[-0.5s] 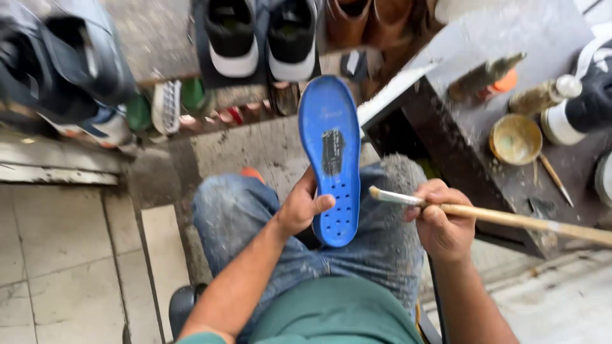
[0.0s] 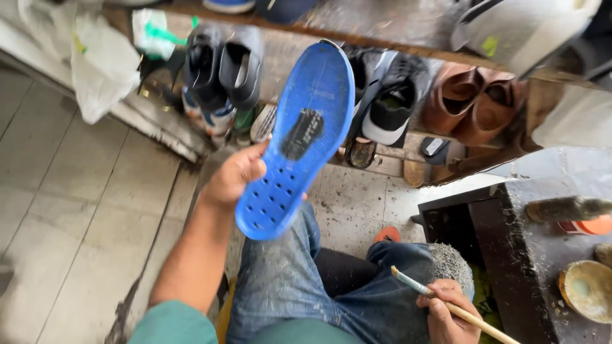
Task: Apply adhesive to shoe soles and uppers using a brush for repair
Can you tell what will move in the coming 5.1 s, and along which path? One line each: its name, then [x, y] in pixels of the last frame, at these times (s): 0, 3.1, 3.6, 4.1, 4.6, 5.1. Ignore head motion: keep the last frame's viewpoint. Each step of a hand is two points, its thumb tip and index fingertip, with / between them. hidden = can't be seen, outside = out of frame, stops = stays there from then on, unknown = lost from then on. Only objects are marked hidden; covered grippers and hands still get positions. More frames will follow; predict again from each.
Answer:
blue shoe sole with black patch: [298, 139] [256, 79] stops
blue shoe sole with white rim: hidden outside outside outside [552, 200] [408, 253]
long wooden-handled glue brush: [459, 312] [364, 200] outside outside outside outside
right hand: [435, 304]/[438, 290] [339, 208]/[328, 211] [194, 13]/outside outside [510, 339]/[550, 339] outside/[510, 341]

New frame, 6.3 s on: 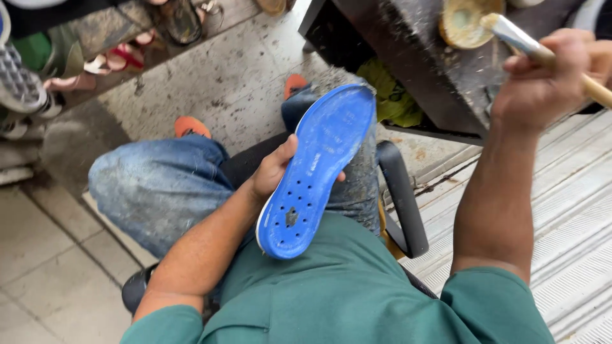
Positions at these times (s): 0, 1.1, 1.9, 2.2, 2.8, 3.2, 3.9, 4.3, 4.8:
blue shoe sole with white rim: [317, 167] [321, 166] [324, 166] [319, 164] [319, 165] [321, 163] [327, 161] [324, 167] [320, 165]
long wooden-handled glue brush: [569, 72] [474, 192] [486, 89] [475, 87] [483, 135] [479, 158] [461, 76] [587, 53] outside
left hand: [293, 136]/[340, 151] [303, 149]/[330, 141] [305, 146]/[336, 150] [296, 139]/[337, 151] [296, 138]/[338, 154] [298, 137]/[338, 150] [308, 146]/[337, 136] [300, 145]/[326, 132] [275, 152]/[326, 128]
right hand: [570, 36]/[560, 54] [378, 102]/[386, 109] [390, 88]/[401, 89] [383, 88]/[396, 88] [386, 91]/[395, 97] [376, 95]/[386, 100] [377, 108]/[390, 109] [491, 40]/[513, 40] [494, 9]/[505, 4]

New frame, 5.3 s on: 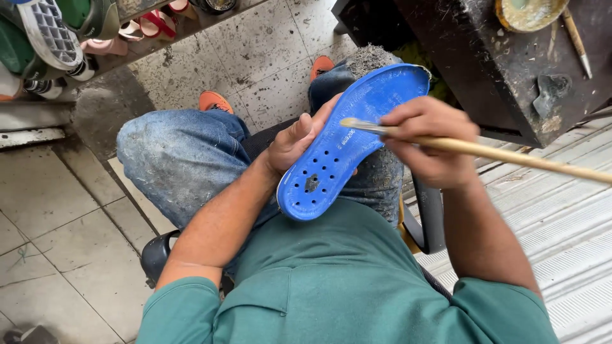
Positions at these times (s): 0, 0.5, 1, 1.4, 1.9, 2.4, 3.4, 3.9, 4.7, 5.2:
blue shoe sole with white rim: [349, 141] [347, 138] [350, 139] [355, 136] [353, 140] [355, 142] [363, 126] stops
long wooden-handled glue brush: [483, 151] [472, 180] [504, 150] [444, 218] [516, 110] outside [533, 110] [521, 95] [521, 111] [537, 87]
left hand: [304, 117]/[351, 93] [312, 115]/[354, 87] [318, 124]/[354, 87] [321, 119]/[354, 90] [326, 128]/[360, 95] [324, 131]/[353, 119] [339, 153]/[360, 100] [344, 142]/[363, 95] [333, 136]/[362, 103] [332, 134]/[361, 101]
right hand: [391, 134]/[397, 134] [363, 144]/[365, 156] [411, 103]/[415, 112] [341, 185]/[348, 197] [426, 95]/[430, 103] outside [416, 99]/[427, 107] [409, 104]/[426, 106] [412, 94]/[422, 102] [426, 80]/[440, 87]

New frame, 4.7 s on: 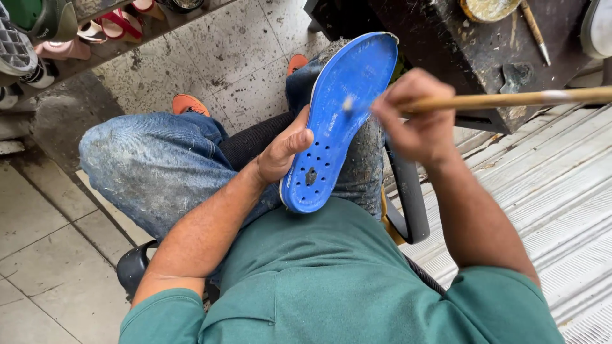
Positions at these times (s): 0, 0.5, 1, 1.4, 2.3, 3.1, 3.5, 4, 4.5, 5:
blue shoe sole with white rim: [338, 121] [339, 121] [338, 122] [339, 123] [342, 123] [338, 126] [329, 128] [328, 129] [330, 136] [332, 133]
long wooden-handled glue brush: [488, 101] [501, 77] [488, 139] [504, 75] [489, 113] outside outside [414, 195] [434, 193] [404, 211]
left hand: [310, 135]/[337, 100] [309, 132]/[336, 99] [319, 132]/[342, 97] [316, 137]/[337, 94] [321, 134]/[342, 100] [293, 134]/[336, 113] [254, 129]/[309, 113] [252, 128]/[308, 113] [250, 135]/[309, 115] [255, 135]/[308, 118]
right hand: [385, 90]/[395, 97] [398, 75]/[411, 81] [402, 86]/[406, 95] [400, 48]/[409, 51] [394, 103]/[405, 107] outside outside [320, 170]/[326, 171] [333, 145]/[342, 149] [300, 188]/[306, 192]

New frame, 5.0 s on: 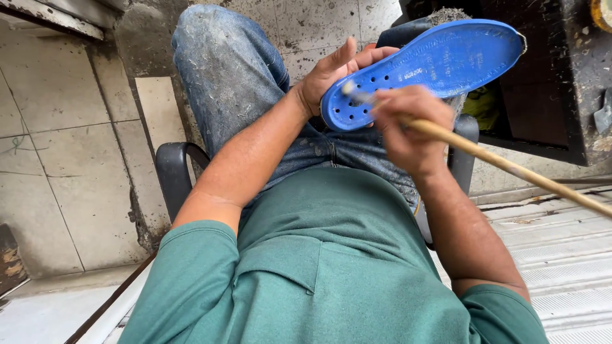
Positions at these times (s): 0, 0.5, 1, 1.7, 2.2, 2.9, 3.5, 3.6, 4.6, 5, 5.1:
blue shoe sole with white rim: [421, 73] [421, 69] [429, 79] [430, 75] [407, 59] [347, 144] [341, 151] [339, 150] [340, 149] [340, 151] [344, 149]
long wooden-handled glue brush: [483, 155] [509, 157] [490, 116] outside outside [521, 138] [497, 180] [496, 188] [512, 178] [496, 103] [503, 81]
left hand: [349, 44]/[398, 56] [352, 50]/[402, 58] [363, 67]/[406, 66] [342, 45]/[385, 65] [346, 91]/outside [351, 52]/[384, 64] [346, 57]/[371, 79] [346, 57]/[368, 86] [336, 55]/[379, 74] [339, 60]/[382, 78] [340, 59]/[385, 77]
right hand: [375, 107]/[383, 110] [406, 84]/[414, 88] [369, 110]/[378, 110] outside outside [484, 129]/[470, 138] [387, 93]/[391, 99] [389, 98]/[385, 105] [404, 89]/[414, 94] [395, 91]/[411, 90] [412, 72]/[428, 80]

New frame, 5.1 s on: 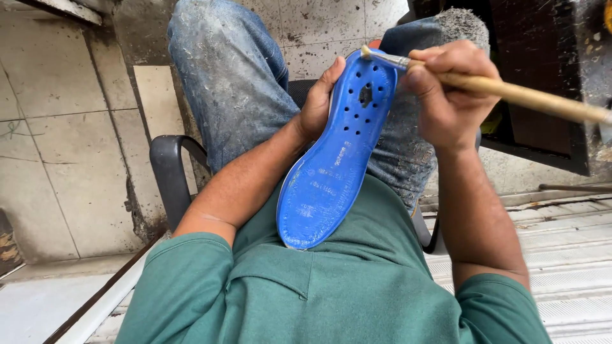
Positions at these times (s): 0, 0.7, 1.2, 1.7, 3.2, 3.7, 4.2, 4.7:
blue shoe sole with white rim: [338, 150] [337, 145] [337, 149] [333, 150] [384, 162] [414, 113] stops
long wooden-handled glue brush: [502, 90] [477, 95] [487, 65] [496, 104] outside outside [561, 115] [574, 155]
left hand: [337, 58]/[383, 78] [332, 53]/[377, 55] [336, 55]/[375, 79] [335, 56]/[375, 78] [368, 146]/[422, 133] [365, 81]/[428, 113] [367, 82]/[422, 117] [370, 85]/[419, 121]
right hand: [408, 76]/[424, 85] [394, 93]/[410, 101] [396, 84]/[410, 85] [382, 109]/[394, 116] outside outside [483, 109]/[503, 115] [467, 116]/[479, 120]

